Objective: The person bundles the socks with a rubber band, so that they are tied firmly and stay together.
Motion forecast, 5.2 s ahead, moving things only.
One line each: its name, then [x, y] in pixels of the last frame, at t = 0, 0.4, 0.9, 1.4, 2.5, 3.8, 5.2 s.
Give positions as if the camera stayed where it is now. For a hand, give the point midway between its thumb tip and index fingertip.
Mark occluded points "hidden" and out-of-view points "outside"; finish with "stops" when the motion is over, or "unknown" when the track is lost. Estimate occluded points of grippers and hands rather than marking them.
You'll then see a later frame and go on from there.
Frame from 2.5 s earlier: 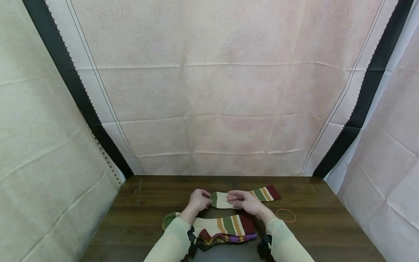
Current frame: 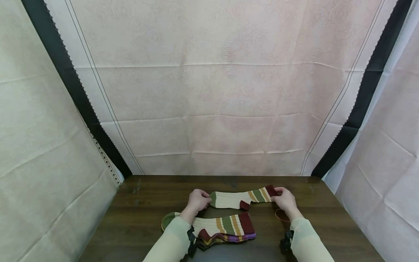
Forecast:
cream striped sock with green toe and maroon cuff: [244, 198] [241, 198] [230, 192] [216, 204] [207, 219] [207, 224] hidden
left hand: [209, 198] [207, 193] [194, 183] [176, 195] [166, 209] [165, 218] [234, 232]
right hand: [272, 194] [272, 189] [267, 186] [254, 197] [245, 210] [246, 226] [242, 211]

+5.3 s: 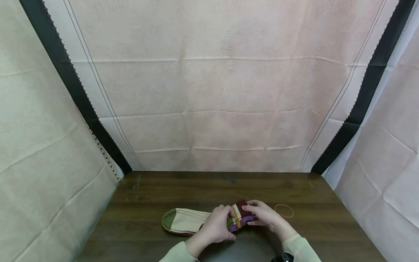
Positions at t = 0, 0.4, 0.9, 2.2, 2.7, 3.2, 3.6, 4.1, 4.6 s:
thin yellow rubber band: [283, 211] [283, 211] [283, 211] [283, 211] [282, 211] [276, 210] [268, 215] [264, 215] [259, 214]
left hand: [234, 229] [231, 227] [230, 223] stops
right hand: [242, 206] [242, 205] [244, 208] [281, 216] [281, 218] [272, 207] [266, 203] [261, 212] [255, 210]

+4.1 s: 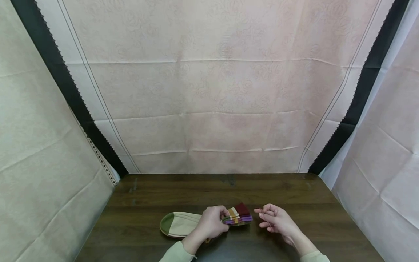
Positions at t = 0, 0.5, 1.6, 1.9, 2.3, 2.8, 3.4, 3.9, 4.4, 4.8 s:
thin yellow rubber band: [263, 217] [258, 216] [236, 216] [230, 216] [225, 209] [225, 203] [222, 199] [240, 203] [244, 212] [237, 215]
left hand: [227, 223] [227, 223] [228, 222] [223, 210] [217, 198] [212, 195] [209, 192] [221, 206] [226, 218] [229, 218]
right hand: [260, 213] [253, 212] [229, 216] [234, 208] [229, 215] [230, 211] [233, 194] [239, 197] [236, 206] [235, 212]

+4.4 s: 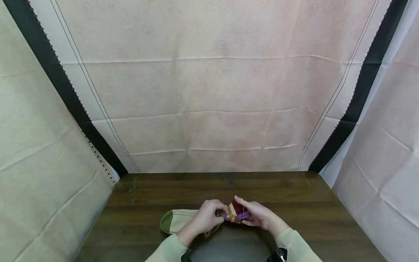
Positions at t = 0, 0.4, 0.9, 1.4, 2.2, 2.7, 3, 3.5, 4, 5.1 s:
left hand: [224, 217] [227, 217] [234, 213] [230, 205] [223, 211] [218, 205] [218, 205] [220, 209] [221, 208] unknown
right hand: [234, 205] [234, 211] [234, 214] [232, 214] [235, 209] [232, 208] stops

